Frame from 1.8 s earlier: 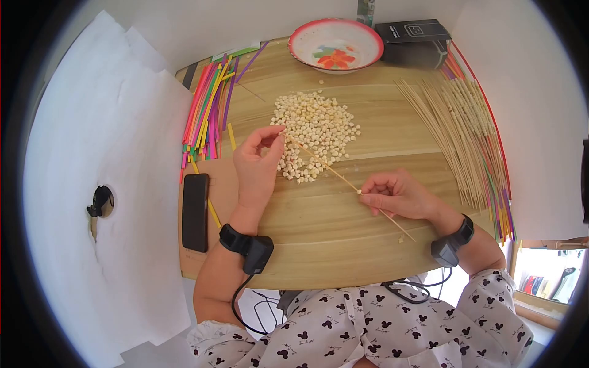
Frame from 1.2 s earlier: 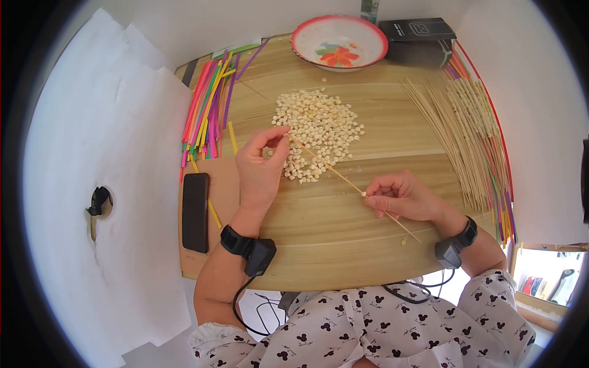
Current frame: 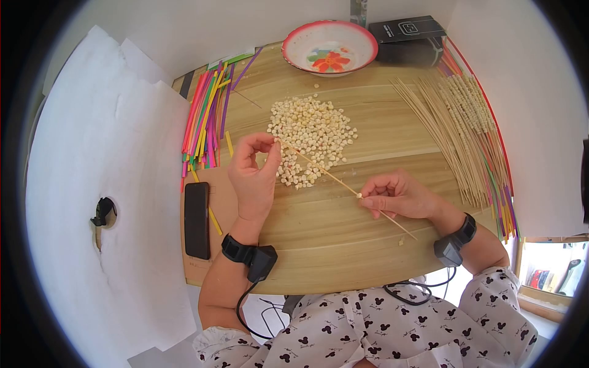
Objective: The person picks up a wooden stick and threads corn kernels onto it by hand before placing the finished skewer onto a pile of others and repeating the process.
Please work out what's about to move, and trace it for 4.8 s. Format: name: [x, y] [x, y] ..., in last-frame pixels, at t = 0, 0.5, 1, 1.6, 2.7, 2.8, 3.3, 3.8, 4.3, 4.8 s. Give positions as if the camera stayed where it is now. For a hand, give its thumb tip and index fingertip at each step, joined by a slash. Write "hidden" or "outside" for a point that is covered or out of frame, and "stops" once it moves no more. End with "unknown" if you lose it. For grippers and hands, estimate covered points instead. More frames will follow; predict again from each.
wooden skewer: [349, 189] [350, 190] [352, 190] [373, 196] [378, 200] [380, 199] [380, 196] [376, 195] [349, 187] [348, 187]
corn kernel: [277, 140] [279, 142] [288, 144] [344, 172] [361, 184] [362, 180] [364, 176] [362, 178] [358, 195] [357, 193]
left hand: [276, 146]/[271, 139] [277, 148]/[273, 142] [287, 152]/[283, 146] [337, 179]/[338, 173] [353, 190]/[357, 184] [348, 184]/[350, 177] [321, 169]/[320, 160] [313, 165]/[311, 162] [271, 140]/[272, 135] [267, 140]/[270, 135]
right hand: [365, 202]/[365, 206] [367, 203]/[366, 208] [367, 202]/[366, 208] [370, 194]/[366, 199] [370, 191]/[365, 199] [370, 189]/[365, 196] [372, 184]/[368, 191] [370, 186]/[369, 194] [367, 203]/[365, 207] [367, 202]/[365, 207]

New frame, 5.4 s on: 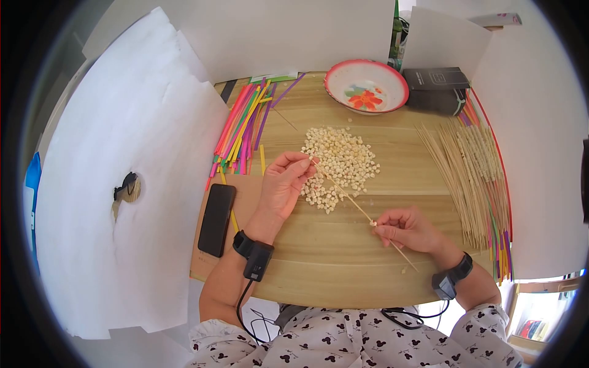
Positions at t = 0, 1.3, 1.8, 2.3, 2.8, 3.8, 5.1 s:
wooden skewer: [366, 216] [368, 216] [369, 216] [375, 220] stops
corn kernel: [311, 157] [314, 162] [319, 168] [341, 184] [362, 205] [371, 218] [374, 222]
left hand: [304, 162]/[304, 156] [305, 163]/[312, 161] [312, 168]/[319, 167] [333, 183]/[339, 183] [355, 203]/[359, 200] [368, 216]/[369, 211] [370, 223]/[371, 217]

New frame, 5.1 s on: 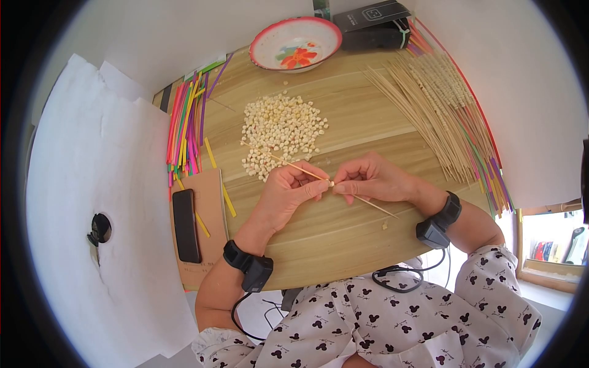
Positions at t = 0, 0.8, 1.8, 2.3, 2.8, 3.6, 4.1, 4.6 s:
wooden skewer: [331, 183] [338, 148] [340, 151] [340, 147] [337, 150] [334, 157] [336, 159] [337, 162]
corn kernel: [331, 183] [339, 148] [340, 152] [340, 148] [338, 150] [334, 156] stops
corn kernel: [329, 182] [337, 147] [338, 149] [338, 145] [335, 147] [332, 154] stops
left hand: [325, 185]/[325, 177] [322, 171]/[328, 146] [294, 102]/[282, 95] [310, 115]/[306, 108] [306, 169]/[308, 161] [283, 169]/[285, 160] [296, 174]/[299, 166] [292, 171]/[290, 167]
right hand: [339, 189]/[339, 195] [347, 157]/[344, 164] [347, 161]/[345, 166] [347, 156]/[345, 163] [344, 159]/[342, 165] [342, 164]/[340, 169] stops

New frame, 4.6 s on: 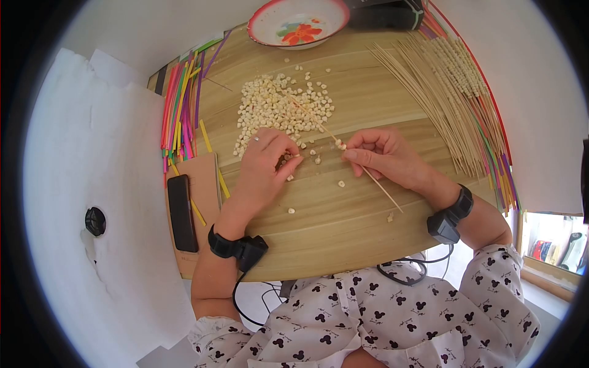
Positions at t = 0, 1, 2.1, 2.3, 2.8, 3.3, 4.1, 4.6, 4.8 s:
wooden skewer: [344, 148] [322, 161] [324, 162] [325, 163] [324, 163] [336, 166] [341, 161] [345, 149] [346, 144]
corn kernel: [341, 145] [334, 167] [333, 169] [333, 169] [333, 168] [336, 166] [338, 159] [342, 147] [344, 141]
corn kernel: [339, 143] [330, 166] [329, 167] [329, 168] [330, 166] [333, 164] [335, 157] [339, 144] [341, 138]
corn kernel: [300, 155] [244, 118] [246, 119] [246, 120] [248, 120] [269, 126] [330, 154] [336, 141] [339, 135]
left hand: [294, 157]/[292, 152] [242, 124]/[242, 112] [246, 128]/[245, 117] [245, 129]/[244, 117] [248, 129]/[246, 115] [266, 135]/[266, 120] [321, 166]/[328, 147] [307, 156]/[312, 139] [334, 187]/[336, 175]
right hand: [349, 152]/[346, 158] [343, 176]/[342, 180] [343, 178]/[342, 180] [343, 179]/[342, 181] [343, 176]/[340, 181] [346, 172]/[343, 177] [347, 167]/[346, 173] [349, 155]/[348, 163] [352, 150]/[350, 156]

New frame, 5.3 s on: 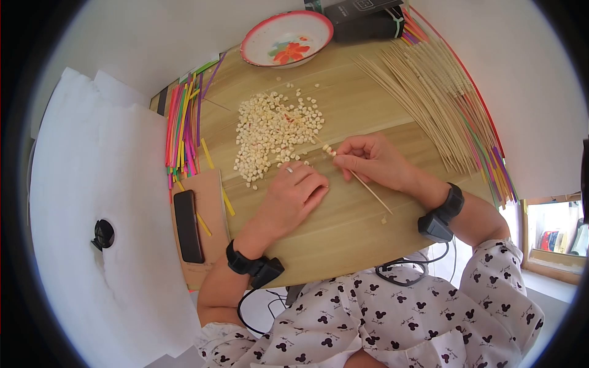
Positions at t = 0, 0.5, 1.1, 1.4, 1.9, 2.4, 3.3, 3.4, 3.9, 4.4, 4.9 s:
wooden skewer: [329, 157] [322, 162] [317, 173] [318, 173] [315, 174] [315, 175] [319, 176] [325, 176] [333, 178] [342, 180] [349, 170]
corn kernel: [329, 158] [327, 165] [325, 177] [325, 177] [324, 179] [323, 180] [324, 179] [325, 176] [326, 173] [327, 169] [332, 152]
corn kernel: [327, 155] [323, 163] [322, 175] [322, 175] [321, 177] [320, 179] [321, 177] [322, 175] [323, 171] [324, 167] [329, 150]
corn kernel: [324, 152] [320, 160] [318, 174] [319, 173] [318, 176] [318, 177] [318, 176] [318, 173] [320, 169] [322, 165] [326, 147]
corn kernel: [329, 186] [255, 138] [246, 133] [244, 133] [246, 135] [245, 136] [256, 137] [266, 140] [308, 155] [318, 162] [324, 144]
left hand: [324, 191]/[324, 185] [251, 142]/[252, 136] [239, 141]/[239, 130] [238, 141]/[238, 131] [242, 142]/[239, 133] [241, 142]/[237, 135] [252, 145]/[248, 137] [262, 147]/[259, 139] [302, 165]/[303, 156] [312, 170]/[313, 161] [298, 168]/[298, 159]

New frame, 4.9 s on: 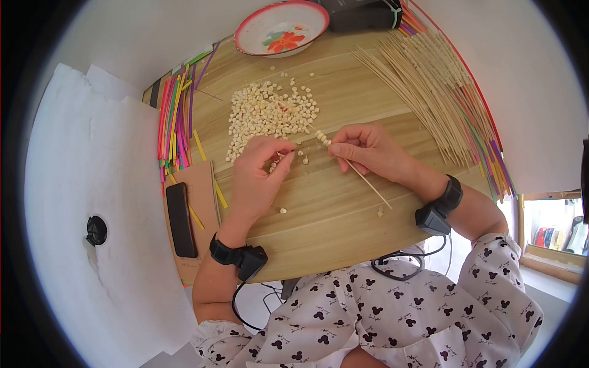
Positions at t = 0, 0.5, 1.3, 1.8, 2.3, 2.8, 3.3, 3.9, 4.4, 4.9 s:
wooden skewer: [345, 160] [339, 160] [312, 164] [311, 163] [311, 163] [310, 162] [308, 163] [306, 165] [314, 168] [320, 172]
corn kernel: [327, 141] [323, 148] [318, 168] [320, 168] [320, 168] [320, 168] [316, 168] [311, 168] stops
corn kernel: [324, 139] [321, 145] [316, 166] [317, 166] [317, 166] [316, 166] [312, 166] [308, 166] stops
corn kernel: [321, 136] [318, 143] [313, 165] [314, 165] [314, 165] [314, 164] [310, 164] [304, 164] stops
corn kernel: [318, 133] [315, 140] [309, 162] [311, 162] [311, 162] [310, 162] [306, 162] [301, 163] stops
corn kernel: [300, 153] [281, 142] [232, 124] [232, 122] [232, 123] [233, 125] [236, 125] [227, 126] stops
left hand: [291, 157]/[292, 149] [278, 150]/[276, 143] [225, 129]/[227, 121] [228, 131]/[226, 120] [229, 132]/[227, 122] [232, 132]/[228, 124] [234, 133]/[229, 125] [228, 131]/[222, 125] [224, 129]/[221, 126] [219, 129]/[222, 125]
right hand: [334, 147]/[335, 156] [332, 155]/[335, 163] [329, 176]/[330, 181] stops

